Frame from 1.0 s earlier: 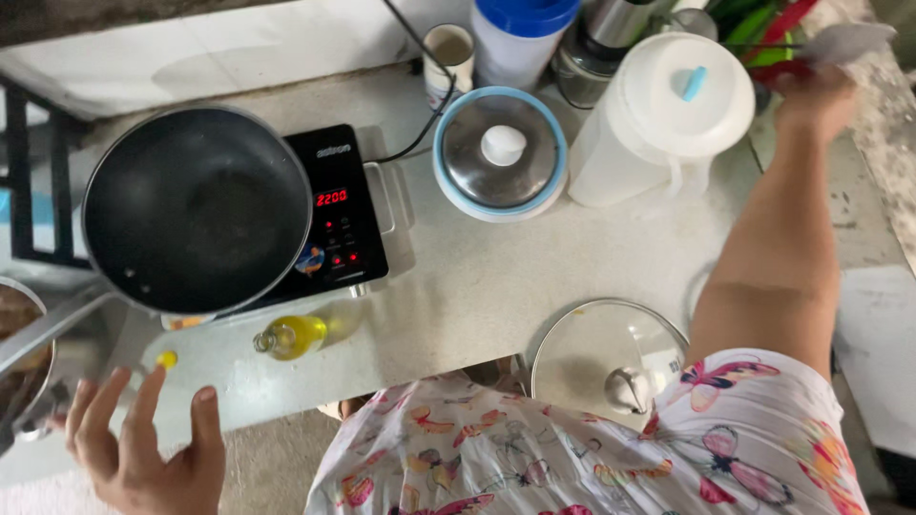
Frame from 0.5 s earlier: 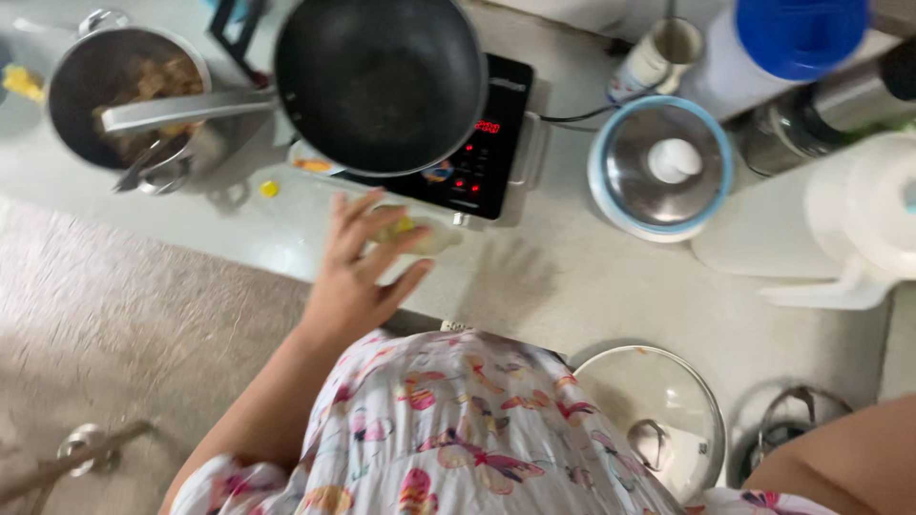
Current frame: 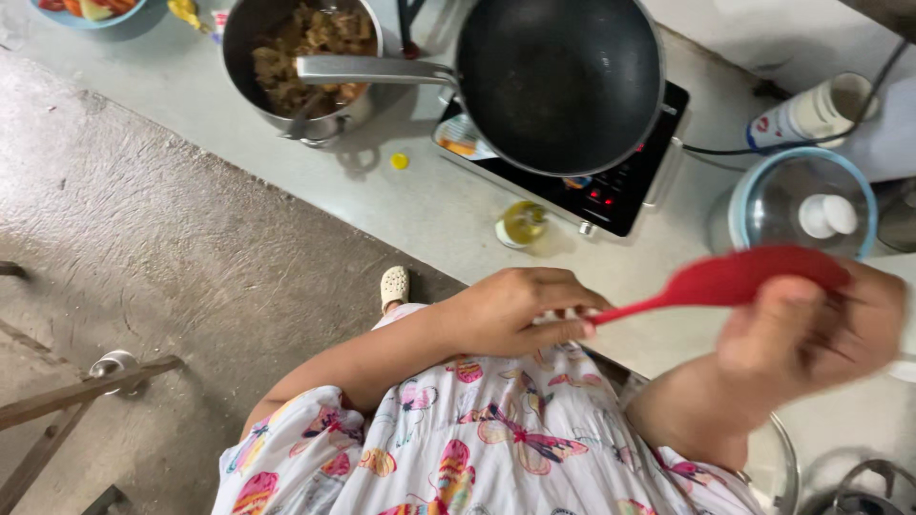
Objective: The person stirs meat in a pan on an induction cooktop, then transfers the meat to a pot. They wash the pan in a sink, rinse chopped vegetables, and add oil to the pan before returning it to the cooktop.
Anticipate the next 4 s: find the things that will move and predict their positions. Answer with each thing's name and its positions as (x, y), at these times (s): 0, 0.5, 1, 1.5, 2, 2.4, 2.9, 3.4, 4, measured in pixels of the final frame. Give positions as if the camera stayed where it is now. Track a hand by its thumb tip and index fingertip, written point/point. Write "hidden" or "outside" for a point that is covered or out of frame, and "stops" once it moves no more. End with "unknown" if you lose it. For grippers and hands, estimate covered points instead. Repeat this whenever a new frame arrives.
red silicone spatula: (701, 286) (342, 212) (460, 222) (473, 190) (530, 231) stops
black wok with steel handle: (558, 79) (558, 79) (558, 79) (558, 79) (645, 94) (634, 91) (617, 84) stops
steel pot of meat: (303, 57) (303, 57) (303, 57) (370, 91) (385, 103) (387, 106) (394, 105) stops
metal serving spoon: (302, 119) (302, 119) (302, 119) (302, 119) (302, 119) (302, 119) (387, 142) (408, 146) (414, 95)
left hand: (584, 336)/(603, 305) (406, 261)/(410, 249) (365, 186)/(374, 179) (354, 181)/(359, 183) (351, 189)/(355, 193) (352, 192)/(358, 196) (363, 199)/(369, 199) (367, 198)/(372, 202) (368, 193)/(373, 199)
right hand: (778, 291)/(788, 276) (410, 284)/(416, 255) (492, 282)/(498, 266) (495, 206)/(500, 195) (500, 84)/(498, 86) (497, 65)/(492, 72) (368, 183)/(376, 174) (429, 174)/(438, 173) (448, 168)/(452, 140)

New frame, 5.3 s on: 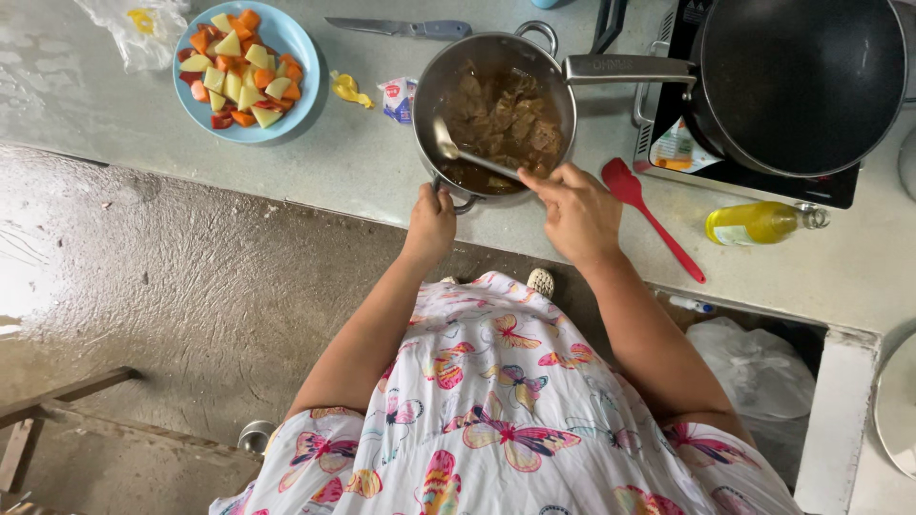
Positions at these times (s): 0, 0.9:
metal serving spoon: (484, 163) (529, 163)
right hand: (551, 197)/(523, 175) (573, 203)/(565, 181)

